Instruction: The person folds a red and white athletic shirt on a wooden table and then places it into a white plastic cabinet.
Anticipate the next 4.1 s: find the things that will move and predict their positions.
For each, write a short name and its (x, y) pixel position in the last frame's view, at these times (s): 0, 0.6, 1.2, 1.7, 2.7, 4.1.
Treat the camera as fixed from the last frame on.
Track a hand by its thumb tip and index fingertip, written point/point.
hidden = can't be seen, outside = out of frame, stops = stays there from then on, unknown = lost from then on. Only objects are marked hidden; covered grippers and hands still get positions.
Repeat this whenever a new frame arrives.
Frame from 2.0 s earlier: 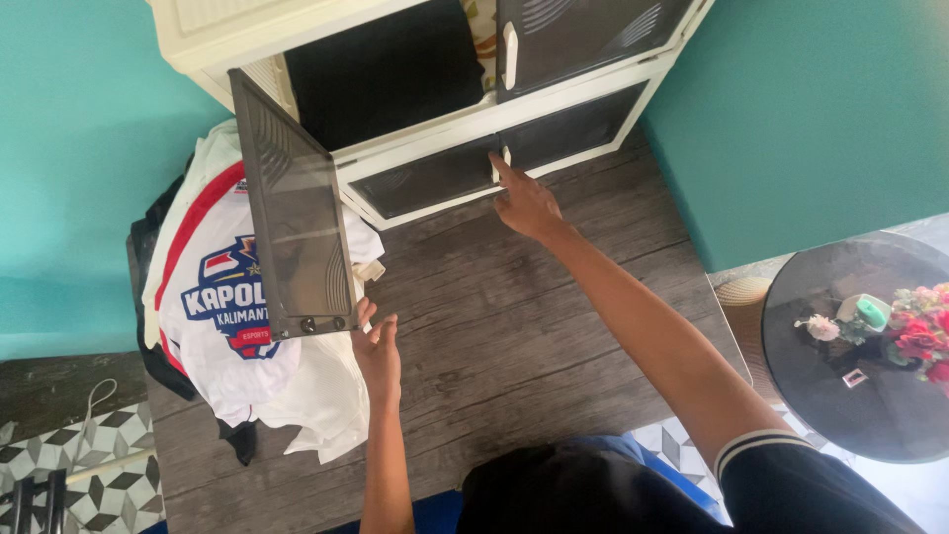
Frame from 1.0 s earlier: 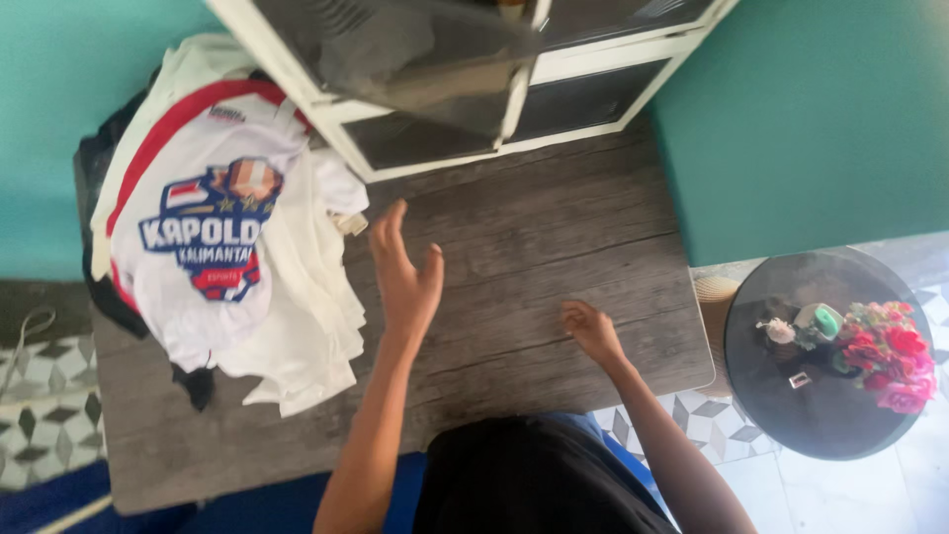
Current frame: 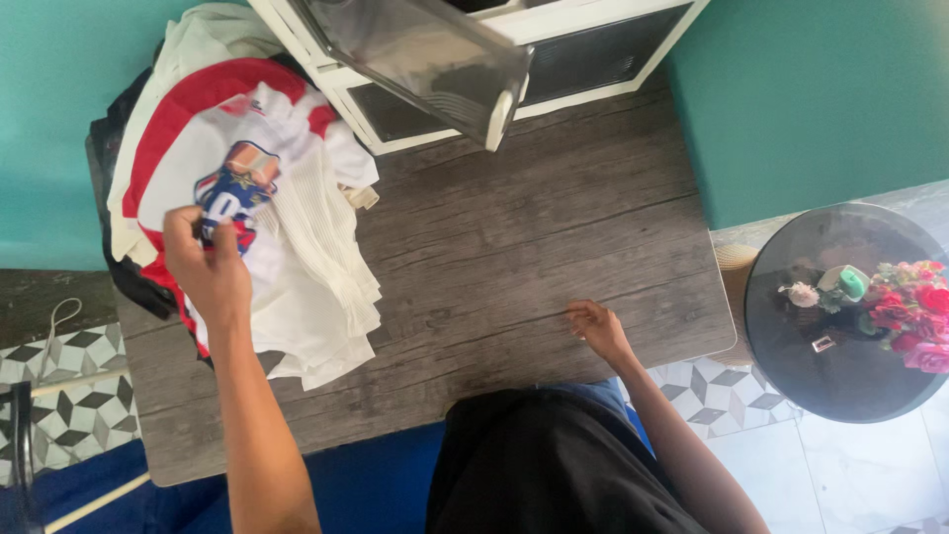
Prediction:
red and white athletic shirt: (222, 193) (572, 407) (644, 365) (607, 364) (580, 326) (613, 327)
left hand: (221, 227)/(210, 225) (524, 363)/(524, 355) (581, 396)/(569, 383) (550, 348)/(544, 334) (514, 288)/(532, 282) (614, 392)/(618, 332)
right hand: (575, 319)/(570, 309) (572, 341)/(540, 364) (674, 318)/(661, 307) (636, 356)/(625, 338) (590, 331)/(586, 321) (635, 318)/(627, 327)

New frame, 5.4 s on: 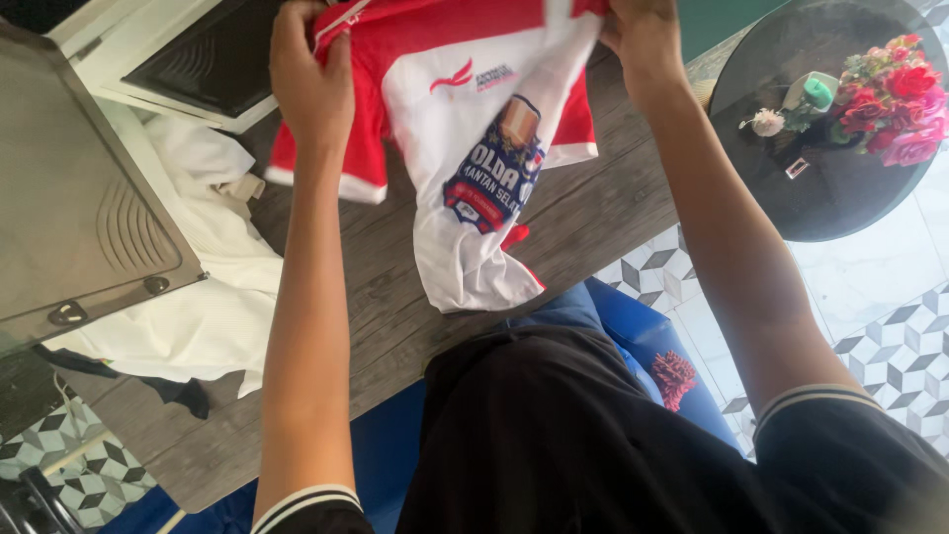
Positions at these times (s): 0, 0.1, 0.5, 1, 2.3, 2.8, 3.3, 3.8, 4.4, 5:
red and white athletic shirt: (474, 133) (475, 135) (477, 149) (478, 149) (481, 165) (465, 184) (497, 171) (469, 180) (459, 193) (457, 211)
left hand: (339, 31)/(327, 24) (363, 55)/(312, 5) (432, 258)/(409, 248) (433, 253)/(441, 254) (405, 270)/(410, 259) (370, 336)/(343, 323) (472, 214)/(469, 172) (457, 248)/(430, 217) (387, 181)/(362, 148) (336, 190)/(298, 170)
right hand: outside outside/(601, 8) (536, 239)/(534, 224) (532, 273)/(536, 268) (529, 283)/(527, 259) (531, 272)/(530, 258) (561, 193)/(568, 156) (577, 112)/(595, 71) (498, 236)/(500, 194) (512, 254)/(508, 219)

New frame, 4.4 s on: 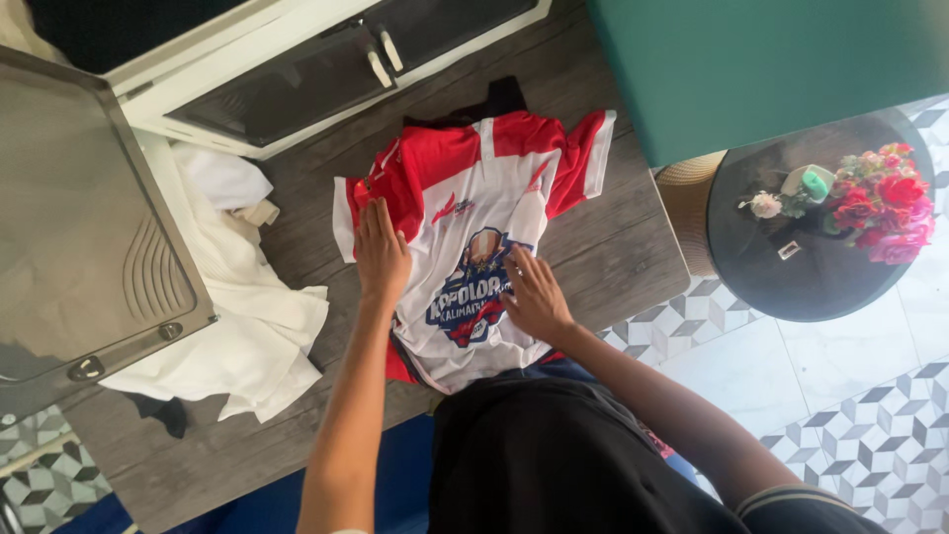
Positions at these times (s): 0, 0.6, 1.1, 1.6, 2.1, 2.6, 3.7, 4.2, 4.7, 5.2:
red and white athletic shirt: (467, 249) (463, 264) (478, 255) (474, 250) (483, 233) (479, 224) (466, 242) (474, 256) (485, 259) (494, 261)
left hand: (398, 229)/(377, 196) (346, 229)/(311, 207) (460, 208)/(440, 174) (415, 197)/(379, 169) (414, 187)/(371, 155) (431, 278)/(404, 244) (431, 386)/(420, 376) (426, 455)/(421, 453) (450, 323)/(426, 294) (438, 314)/(415, 283)
right hand: (501, 295)/(507, 256) (512, 313)/(512, 278) (564, 233)/(578, 196) (582, 197)/(593, 174) (567, 125)/(579, 82) (572, 220)/(576, 193) (609, 303)/(602, 283) (618, 395)/(610, 378) (536, 314)/(540, 285) (579, 273)/(594, 244)

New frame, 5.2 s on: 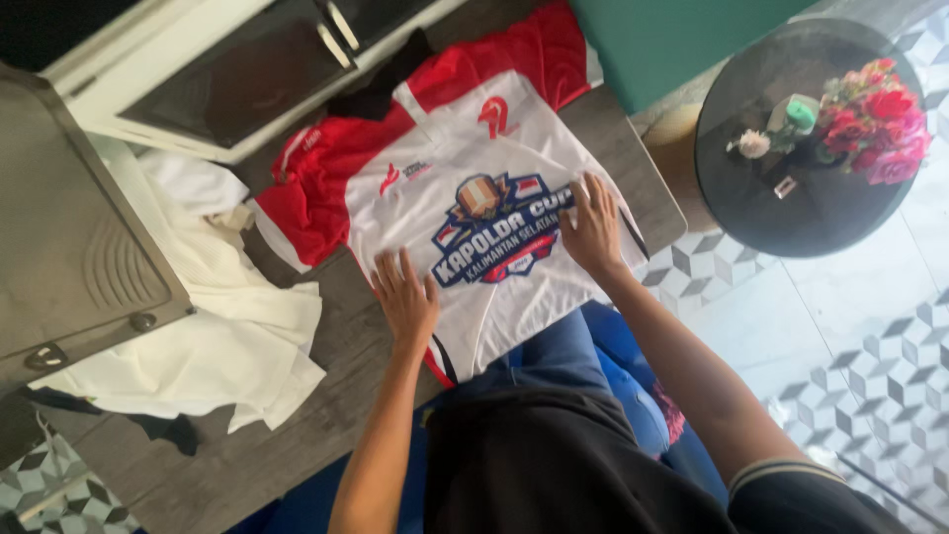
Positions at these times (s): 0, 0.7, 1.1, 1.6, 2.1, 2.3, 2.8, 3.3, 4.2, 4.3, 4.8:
red and white athletic shirt: (477, 211) (478, 205) (465, 210) (461, 210) (465, 213) (460, 203) (460, 211) (450, 209) stops
left hand: (428, 272)/(400, 243) (390, 184)/(362, 157) (447, 305)/(425, 275) (466, 287)/(442, 256) (437, 330)/(420, 300) (448, 272)/(420, 245) (445, 258)/(414, 233) (377, 260)/(347, 237) (353, 220)/(315, 203) (418, 227)/(384, 201) (428, 244)/(396, 219)
right hand: (564, 212)/(575, 179) (532, 274)/(536, 235) (504, 289)/(498, 250) (508, 263)/(510, 226) (536, 266)/(540, 229) (478, 266)/(472, 230) (535, 207)/(538, 170) (532, 213)/(529, 174) (513, 216)/(508, 177) (507, 229)/(499, 191) (540, 135)/(545, 94)

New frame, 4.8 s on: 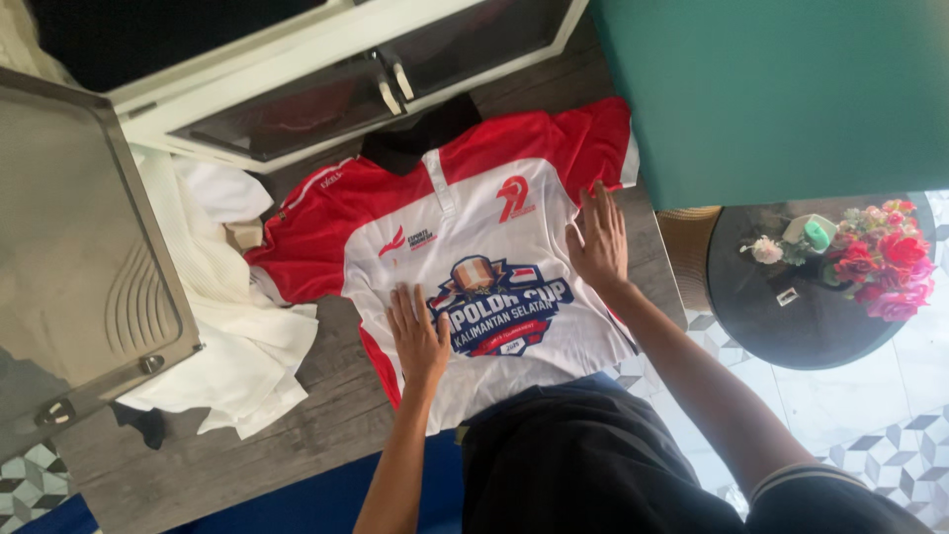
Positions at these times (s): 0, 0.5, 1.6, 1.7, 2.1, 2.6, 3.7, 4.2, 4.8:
red and white athletic shirt: (472, 279) (476, 260) (476, 257) (478, 262) (483, 276) (478, 281) (485, 303) (486, 297) (484, 312)
left hand: (444, 311)/(418, 282) (461, 178)/(440, 145) (459, 262)/(437, 232) (473, 286)/(456, 254) (396, 311)/(367, 287) (477, 364)/(456, 335) (422, 435)/(393, 413) (466, 414)/(443, 384) (431, 438)/(410, 410)
right hand: (573, 228)/(585, 192) (589, 217)/(618, 180) (488, 275)/(482, 235) (496, 292)/(488, 252) (570, 249)/(580, 212) (520, 342)/(517, 309) (602, 357)/(617, 325) (545, 398)/(548, 364) (565, 405)/(569, 374)

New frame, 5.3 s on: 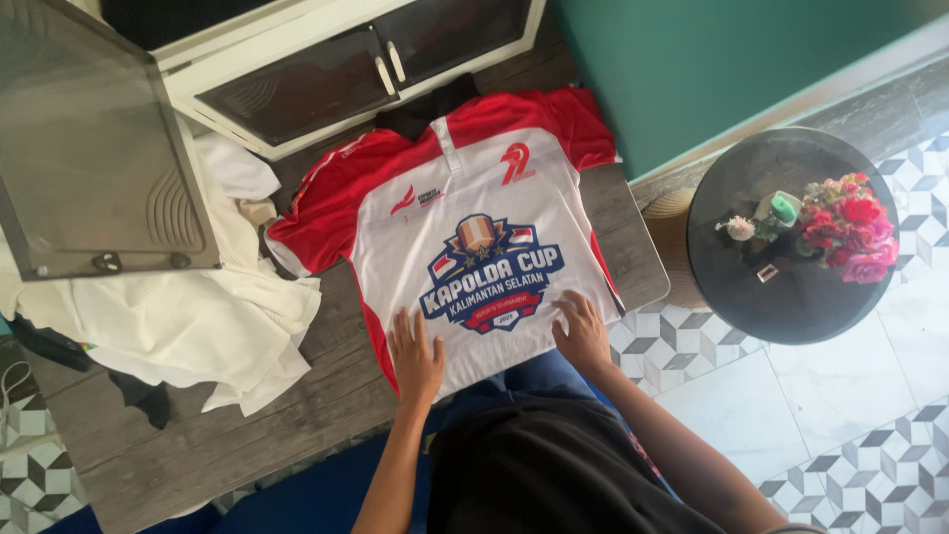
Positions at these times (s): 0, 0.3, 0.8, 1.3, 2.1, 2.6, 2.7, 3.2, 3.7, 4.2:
red and white athletic shirt: (474, 245) (474, 235) (467, 221) (463, 222) (460, 218) (466, 218) (466, 214) (460, 213) (464, 223) (462, 232)
left hand: (437, 336)/(415, 309) (447, 293)/(426, 268) (443, 249)/(423, 224) (384, 200)/(360, 174) (370, 176)/(339, 151) (387, 140)/(366, 115) (407, 159)/(387, 128) (338, 200)/(308, 179) (390, 222)/(368, 200) (331, 227)/(298, 214)
right hand: (555, 322)/(555, 304) (556, 295)/(556, 285) (520, 230)/(519, 223) (493, 183)/(491, 147) (508, 163)/(504, 134) (506, 168)/(503, 136) (492, 174)/(492, 143) (509, 159)/(513, 128) (495, 201)/(487, 167) (500, 207)/(503, 170)

